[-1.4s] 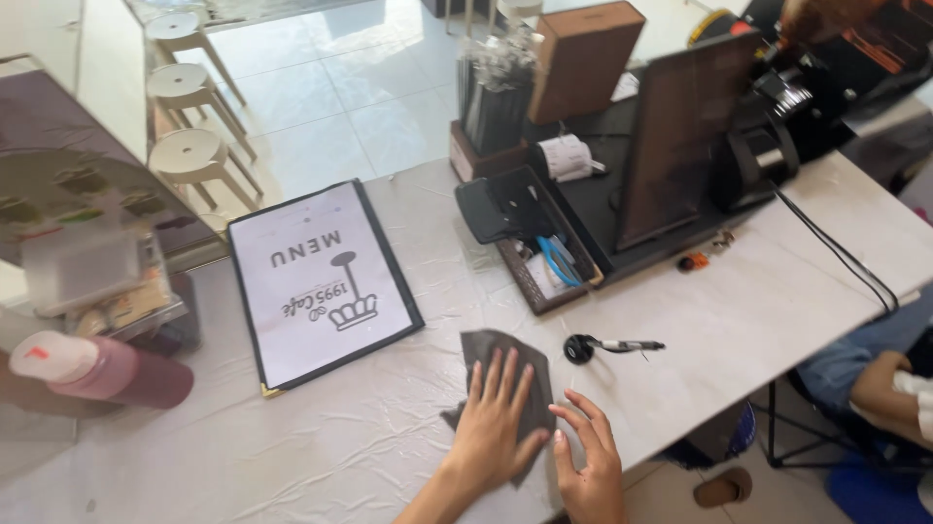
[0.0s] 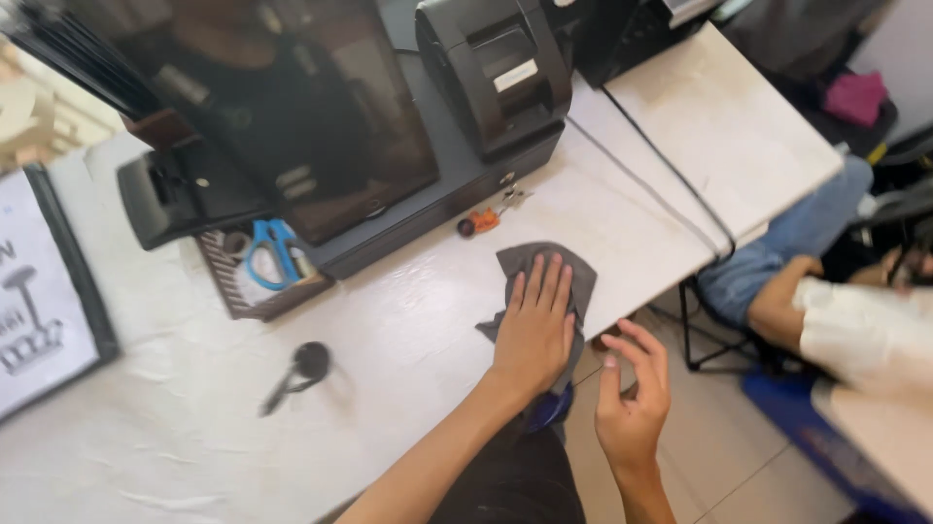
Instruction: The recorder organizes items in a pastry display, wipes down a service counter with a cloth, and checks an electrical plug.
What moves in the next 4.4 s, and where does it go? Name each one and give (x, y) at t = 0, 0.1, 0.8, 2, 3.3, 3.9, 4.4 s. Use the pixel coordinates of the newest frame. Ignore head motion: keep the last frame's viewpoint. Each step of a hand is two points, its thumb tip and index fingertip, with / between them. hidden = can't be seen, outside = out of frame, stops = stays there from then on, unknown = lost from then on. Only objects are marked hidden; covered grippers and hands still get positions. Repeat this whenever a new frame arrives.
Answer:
dark gray cleaning cloth: (542, 298) (559, 296) (568, 254) (743, 147) (706, 118) (725, 110) (762, 254)
left hand: (568, 318)/(553, 267) (588, 317)/(580, 264) (593, 260)/(580, 216) (691, 187)/(684, 166) (703, 249)/(704, 209) (703, 298)/(712, 267) (545, 414)/(549, 405)
right hand: (610, 358)/(610, 337) (640, 320)/(643, 297) (637, 63)/(669, 2) (743, 147)/(744, 124) (692, 146)/(690, 109) (713, 130)/(710, 99) (728, 311)/(718, 291)

